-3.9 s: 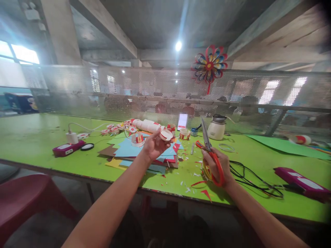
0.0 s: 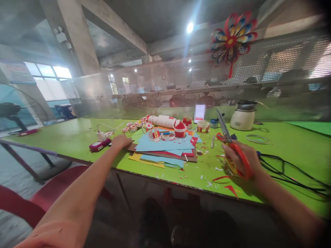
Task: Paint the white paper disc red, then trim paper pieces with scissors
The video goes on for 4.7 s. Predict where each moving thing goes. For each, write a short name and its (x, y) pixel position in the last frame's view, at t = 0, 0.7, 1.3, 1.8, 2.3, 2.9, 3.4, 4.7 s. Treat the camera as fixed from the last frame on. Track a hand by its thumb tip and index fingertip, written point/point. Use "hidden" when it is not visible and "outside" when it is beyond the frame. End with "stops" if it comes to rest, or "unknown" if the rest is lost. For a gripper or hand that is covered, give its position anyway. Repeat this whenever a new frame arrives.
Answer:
large red and yellow-handled scissors: (230, 143) (227, 143) (203, 150) stops
red and white paper cup: hidden hidden hidden hidden (170, 119) (170, 117) (172, 114) (187, 125)
left hand: (131, 138)/(125, 139) (181, 135)/(180, 138) (185, 147)/(184, 148) (188, 148)/(186, 148) (190, 153)/(188, 153) (191, 155)/(188, 152) (190, 152)/(186, 150) (185, 122)/(188, 124)
right hand: (223, 146)/(229, 155) (216, 144)/(216, 142) (201, 149)/(203, 148) (184, 118)/(186, 118) (173, 119)/(174, 118) (172, 116)/(173, 116) (174, 111)/(176, 110) (188, 133)/(189, 131)

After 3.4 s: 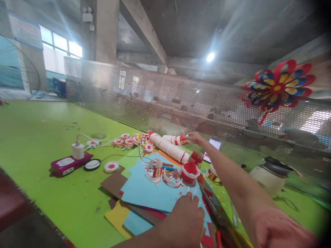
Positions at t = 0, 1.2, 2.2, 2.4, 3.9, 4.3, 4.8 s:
large red and yellow-handled scissors: (215, 215) (215, 215) (212, 213) (220, 209) (238, 220) (231, 220) (225, 218)
red and white paper cup: (180, 140) (225, 199) (211, 215) (211, 215) (205, 188) (207, 194) (201, 192)
left hand: (208, 232)/(199, 219) (227, 197)/(220, 189) (220, 218)/(210, 188) (218, 221)/(206, 185) (201, 204)/(195, 163) (203, 209)/(199, 169) (202, 195)/(194, 172)
right hand: (185, 138)/(187, 137) (226, 219)/(219, 201) outside/(230, 220) (240, 246)/(237, 213) outside outside/(230, 238) outside/(229, 238)

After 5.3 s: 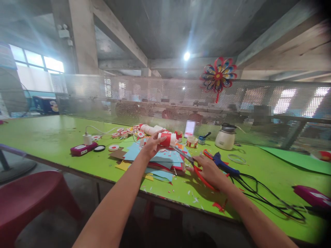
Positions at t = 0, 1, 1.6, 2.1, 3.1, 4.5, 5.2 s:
large red and yellow-handled scissors: (191, 161) (199, 161) (196, 164) stops
left hand: (166, 138)/(165, 130) (163, 142)/(161, 133) (166, 147)/(168, 134) (167, 143)/(165, 133) (166, 144)/(167, 133) (168, 145)/(169, 135) (168, 145)/(171, 138)
right hand: (188, 167)/(191, 161) (194, 167)/(192, 163) (193, 170)/(189, 165) (191, 167)/(187, 163) (190, 167)/(186, 167) (191, 166)/(188, 168) (192, 166)/(195, 175)

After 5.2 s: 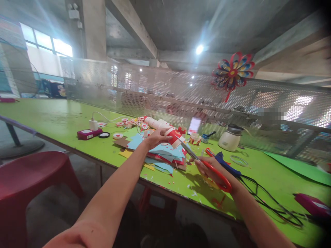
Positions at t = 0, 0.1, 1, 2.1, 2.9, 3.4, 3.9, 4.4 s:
large red and yellow-handled scissors: (197, 158) (198, 158) (196, 158) (195, 158) (200, 155) (194, 156) stops
left hand: (173, 139)/(176, 132) (173, 139)/(175, 132) (174, 140)/(177, 131) (174, 141)/(177, 133) (168, 132)/(166, 125) (172, 136)/(169, 128) (173, 137)/(171, 129) (176, 137)/(173, 131)
right hand: (194, 161)/(196, 170) (194, 162)/(199, 171) (195, 161)/(192, 167) (194, 162)/(197, 172) (198, 160)/(195, 162) (190, 160)/(188, 159) (187, 160)/(192, 157) (189, 159)/(194, 153)

